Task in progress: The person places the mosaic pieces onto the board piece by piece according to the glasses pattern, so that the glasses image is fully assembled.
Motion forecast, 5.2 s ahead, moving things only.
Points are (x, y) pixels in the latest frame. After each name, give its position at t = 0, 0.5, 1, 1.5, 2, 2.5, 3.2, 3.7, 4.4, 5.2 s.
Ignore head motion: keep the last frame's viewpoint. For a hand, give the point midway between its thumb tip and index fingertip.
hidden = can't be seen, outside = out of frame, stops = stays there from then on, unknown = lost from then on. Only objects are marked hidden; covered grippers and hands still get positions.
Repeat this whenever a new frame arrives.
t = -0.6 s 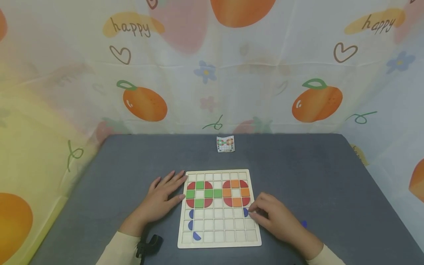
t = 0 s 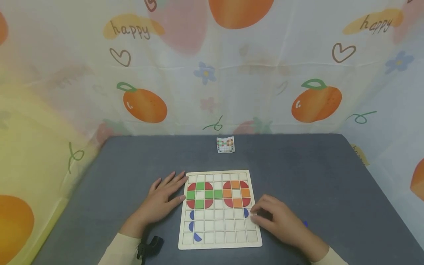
blue semicircle mosaic piece: hidden hidden (288, 222) (288, 222) (287, 219) (285, 217) (282, 215) (268, 217) (251, 222) (248, 224)
right hand: (246, 214) (264, 197) (288, 193) (281, 208) (276, 213) (278, 218) (274, 216) (259, 218) (245, 222) (247, 224)

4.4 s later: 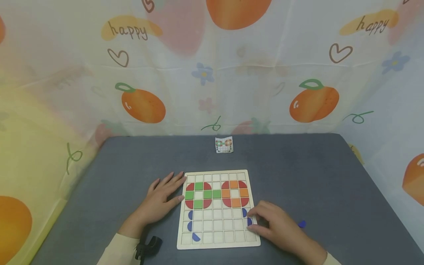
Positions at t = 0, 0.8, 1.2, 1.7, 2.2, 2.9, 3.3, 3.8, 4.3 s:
right hand: (243, 222) (246, 224) (244, 225) (254, 213) (292, 199) (291, 218) (293, 224) (289, 220) unknown

